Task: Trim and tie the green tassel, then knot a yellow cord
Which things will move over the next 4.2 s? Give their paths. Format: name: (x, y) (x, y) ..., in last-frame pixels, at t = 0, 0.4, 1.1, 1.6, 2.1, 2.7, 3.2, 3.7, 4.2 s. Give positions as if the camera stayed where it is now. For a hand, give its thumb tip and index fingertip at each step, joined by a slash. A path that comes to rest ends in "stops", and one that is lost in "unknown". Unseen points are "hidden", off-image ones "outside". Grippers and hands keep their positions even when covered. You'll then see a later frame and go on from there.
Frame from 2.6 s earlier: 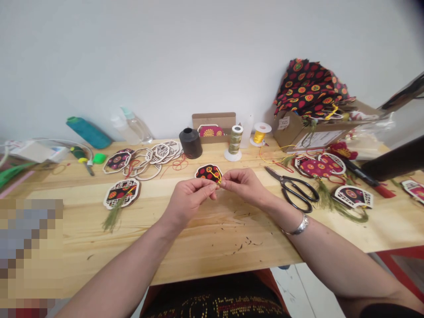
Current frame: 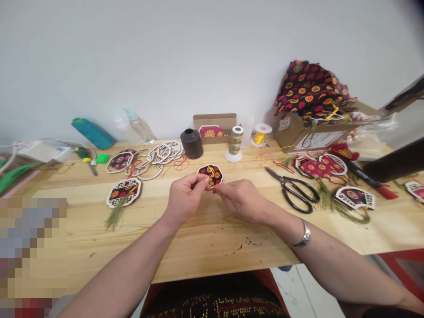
green tassel with yellow cord: (211, 183) (215, 182) (217, 181) (211, 182) (212, 183) (225, 188) (213, 182) (217, 181) (212, 181)
left hand: (208, 180)/(211, 186) (212, 183)/(215, 187) (213, 182)/(214, 190) (209, 178)/(211, 183) (209, 180)/(211, 184) (220, 192)/(223, 196) (211, 179)/(213, 182) (216, 182)/(216, 184) (212, 180)/(214, 182)
right hand: (222, 193)/(216, 195) (223, 192)/(217, 191) (222, 181)/(221, 187) (220, 189)/(215, 195) (220, 193)/(216, 196) (224, 180)/(221, 184) (219, 189)/(212, 191) (221, 192)/(215, 195) (223, 193)/(217, 195)

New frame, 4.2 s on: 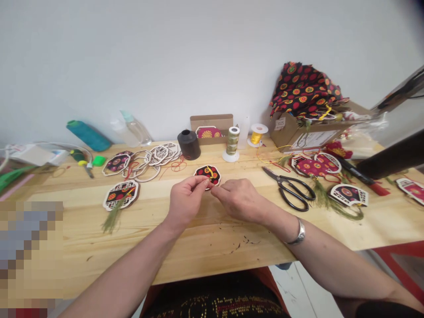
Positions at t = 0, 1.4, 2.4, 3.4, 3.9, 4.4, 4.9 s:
green tassel with yellow cord: (210, 182) (191, 167) (190, 166) (196, 171) (218, 191) (206, 177) (205, 178)
black scissors: (287, 186) (266, 185) (250, 192) (290, 182) stops
left hand: (209, 180)/(212, 182) (194, 168)/(193, 171) (192, 168)/(192, 171) (197, 170)/(197, 172) (218, 194)/(217, 202) (207, 176)/(205, 181) (207, 175)/(204, 182)
right hand: (221, 193)/(215, 195) (276, 196)/(274, 191) (255, 197)/(261, 195) (201, 199)/(198, 200) (216, 178)/(215, 185) (209, 178)/(212, 181) (205, 184)/(206, 186)

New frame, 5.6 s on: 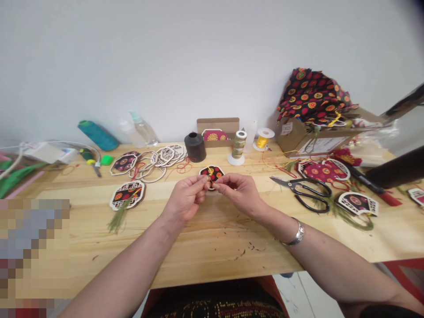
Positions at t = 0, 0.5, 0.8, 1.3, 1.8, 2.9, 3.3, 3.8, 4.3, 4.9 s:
left hand: (213, 180)/(208, 184) (211, 178)/(210, 183) (211, 177)/(210, 181) (216, 181)/(215, 183) (217, 181)/(215, 184) (221, 186)/(220, 187) (221, 185)/(220, 186) (215, 182)/(215, 182) (213, 185)/(216, 183) (214, 186)/(218, 183)
right hand: (213, 185)/(213, 187) (215, 189)/(213, 194) (215, 191)/(213, 194) (215, 189)/(213, 192) (222, 178)/(218, 176) (214, 191)/(208, 194) (218, 188)/(214, 194) (215, 186)/(217, 191) stops

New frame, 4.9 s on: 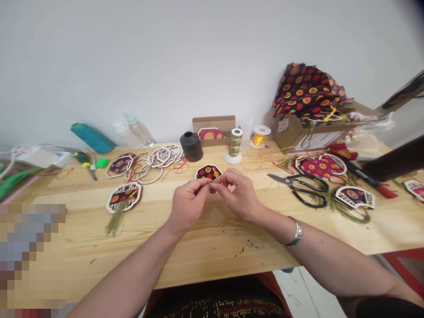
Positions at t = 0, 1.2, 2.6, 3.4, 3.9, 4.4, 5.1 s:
right hand: (214, 184)/(214, 190) (213, 186)/(208, 188) (214, 188)/(210, 192) (211, 189)/(209, 192) (213, 189)/(210, 195) (212, 201)/(205, 207) (216, 181)/(223, 198)

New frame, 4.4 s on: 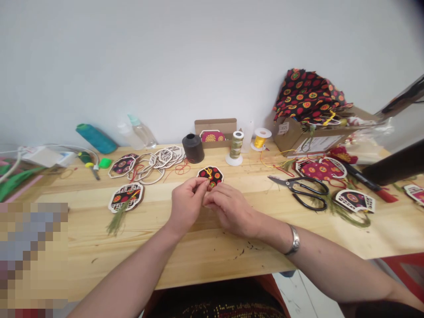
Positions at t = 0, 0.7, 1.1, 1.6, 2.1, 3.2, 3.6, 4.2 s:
left hand: (209, 183)/(210, 182) (208, 181)/(210, 181) (212, 184)/(215, 187) (214, 185)/(216, 192) (216, 184)/(216, 191) (209, 181)/(211, 184) stops
right hand: (213, 202)/(206, 208) (218, 182)/(224, 199) (215, 181)/(212, 182) (215, 181)/(215, 186) (215, 181)/(216, 186) (206, 195)/(197, 186) (206, 194)/(213, 200) (211, 197)/(204, 200)

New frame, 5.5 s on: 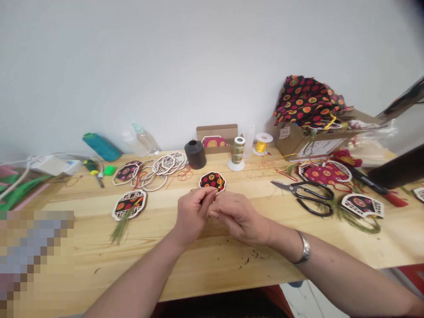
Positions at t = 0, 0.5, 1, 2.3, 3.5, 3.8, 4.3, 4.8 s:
green tassel with yellow cord: (217, 189) (216, 191) (213, 190) (213, 189) (214, 190) (212, 187) (208, 183) (216, 187)
left hand: (215, 193)/(219, 192) (214, 192)/(217, 192) (209, 188)/(212, 186) (209, 190)/(211, 187) (213, 193)/(216, 191) (212, 186)/(215, 191) (208, 184)/(209, 187) (217, 190)/(217, 192)
right hand: (218, 211)/(212, 222) (217, 214)/(211, 222) (218, 194)/(215, 200) (216, 194)/(211, 201) (217, 211)/(210, 219) (212, 217)/(206, 224) (202, 260)/(212, 250) (216, 187)/(214, 188)

